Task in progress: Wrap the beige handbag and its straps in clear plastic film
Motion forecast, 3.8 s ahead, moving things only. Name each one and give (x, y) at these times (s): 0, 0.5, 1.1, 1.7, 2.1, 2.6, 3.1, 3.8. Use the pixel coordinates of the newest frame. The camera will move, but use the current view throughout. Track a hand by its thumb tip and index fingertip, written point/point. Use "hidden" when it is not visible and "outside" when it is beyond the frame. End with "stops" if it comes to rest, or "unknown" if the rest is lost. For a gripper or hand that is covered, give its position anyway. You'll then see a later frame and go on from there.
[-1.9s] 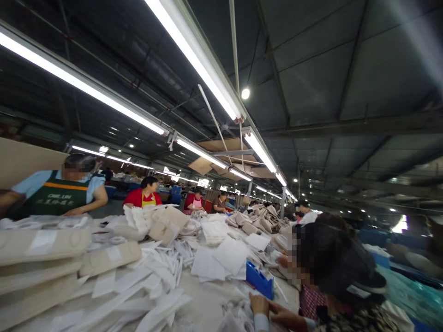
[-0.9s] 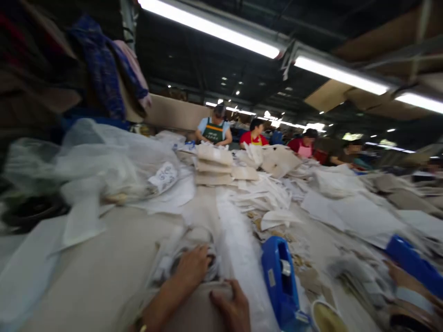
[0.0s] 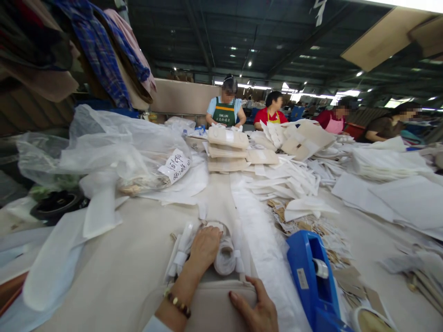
right hand: (235, 290)/(241, 280) (234, 292)/(241, 277) (236, 295)/(240, 283) (228, 298)/(222, 283) (213, 292)/(222, 298) unknown

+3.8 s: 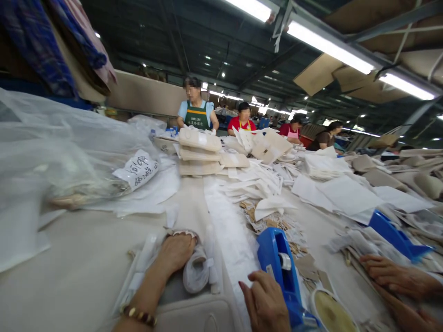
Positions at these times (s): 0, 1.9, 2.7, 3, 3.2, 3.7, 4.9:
clear plastic film strip: hidden hidden (197, 213) (196, 224) (194, 231) (183, 236) (167, 277)
left hand: (190, 240)/(192, 245) (200, 242)/(201, 246) (198, 240)/(203, 222) (193, 243)/(200, 244) (196, 248)/(200, 252) (179, 231)/(190, 232) (160, 216)/(170, 221)
right hand: (247, 284)/(248, 287) (292, 190)/(275, 195) (192, 224)/(198, 228) (202, 219)/(201, 222) (198, 228)/(197, 230) (185, 226)/(185, 247) unknown

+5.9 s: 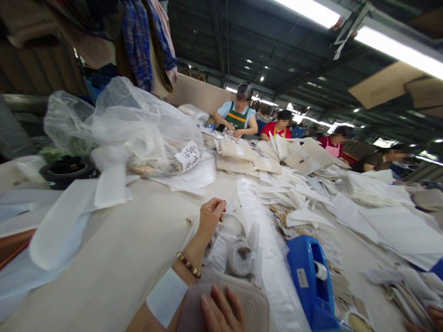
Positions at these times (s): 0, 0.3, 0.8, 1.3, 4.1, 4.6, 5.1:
clear plastic film strip: (217, 258) (203, 301) (216, 281) (214, 288) outside outside outside
left hand: (225, 201)/(226, 207) (231, 224)/(233, 227) outside/(217, 313) outside/(218, 314) outside/(238, 311) outside outside
right hand: (208, 330)/(200, 309) outside outside (249, 320)/(257, 288) outside outside unknown

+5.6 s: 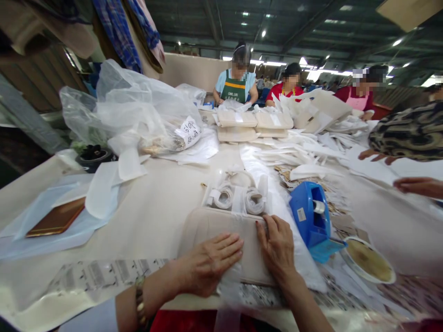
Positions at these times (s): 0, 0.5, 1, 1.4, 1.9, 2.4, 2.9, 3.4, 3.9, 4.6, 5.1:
clear plastic film strip: (233, 263) (230, 263) (228, 271) (228, 275) (227, 270) (227, 277) (233, 239) stops
left hand: (220, 282)/(243, 256) (215, 281)/(243, 254) (230, 262)/(234, 252) (227, 276)/(238, 251) (227, 275)/(238, 252) (228, 272)/(239, 248) (225, 263)/(229, 256) (217, 271)/(230, 260) (218, 268)/(225, 271) (228, 268)/(234, 250) (232, 264)/(240, 251)
right hand: (258, 223)/(261, 216) (258, 223)/(262, 219) (259, 224)/(262, 219) (260, 242)/(261, 228) (222, 323)/(210, 320) outside (234, 243)/(232, 249) (236, 237)/(234, 243) (240, 237)/(234, 242) (255, 230)/(260, 221) (332, 218)/(327, 229)

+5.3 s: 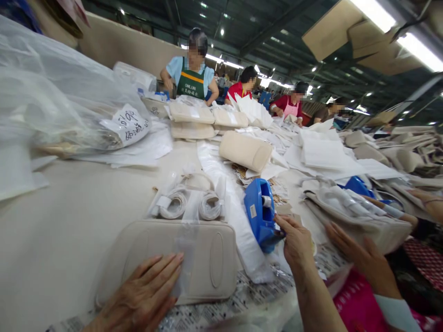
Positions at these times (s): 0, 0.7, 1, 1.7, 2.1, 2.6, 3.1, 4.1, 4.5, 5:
left hand: (176, 293)/(187, 272) (175, 293)/(187, 273) (176, 298)/(183, 272) (174, 298)/(182, 273) (171, 296)/(175, 273) (171, 291)/(184, 272) (172, 293)/(185, 273) (173, 302)/(180, 274) stops
right hand: (277, 216)/(276, 223) (279, 265)/(278, 269) unknown

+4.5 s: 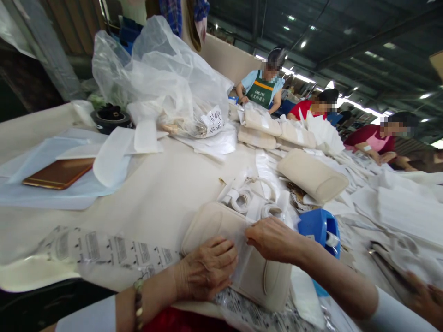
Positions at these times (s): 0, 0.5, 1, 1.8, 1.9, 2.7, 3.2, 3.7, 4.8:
beige handbag with coiled straps: (237, 245) (237, 245) (241, 245) (229, 244) (229, 246) (228, 242) (229, 245) (230, 248) (250, 245)
clear plastic film strip: (242, 249) (242, 249) (245, 246) (228, 242) (228, 243) (226, 238) (227, 242) (227, 245) (241, 202)
left hand: (234, 282)/(240, 262) (233, 282)/(241, 262) (226, 266)/(235, 269) (213, 216)/(203, 200) (213, 216)/(203, 200) (211, 217)/(203, 202) (213, 220)/(206, 203) (216, 222)/(206, 206) (253, 260)/(266, 229)
right hand: (251, 240)/(253, 244) (255, 226)/(263, 218) (257, 314)/(252, 304) (288, 299)/(283, 271) (293, 296)/(278, 276) (284, 293)/(278, 280) (284, 322)/(270, 306) (269, 315)/(258, 301) (281, 232)/(270, 205)

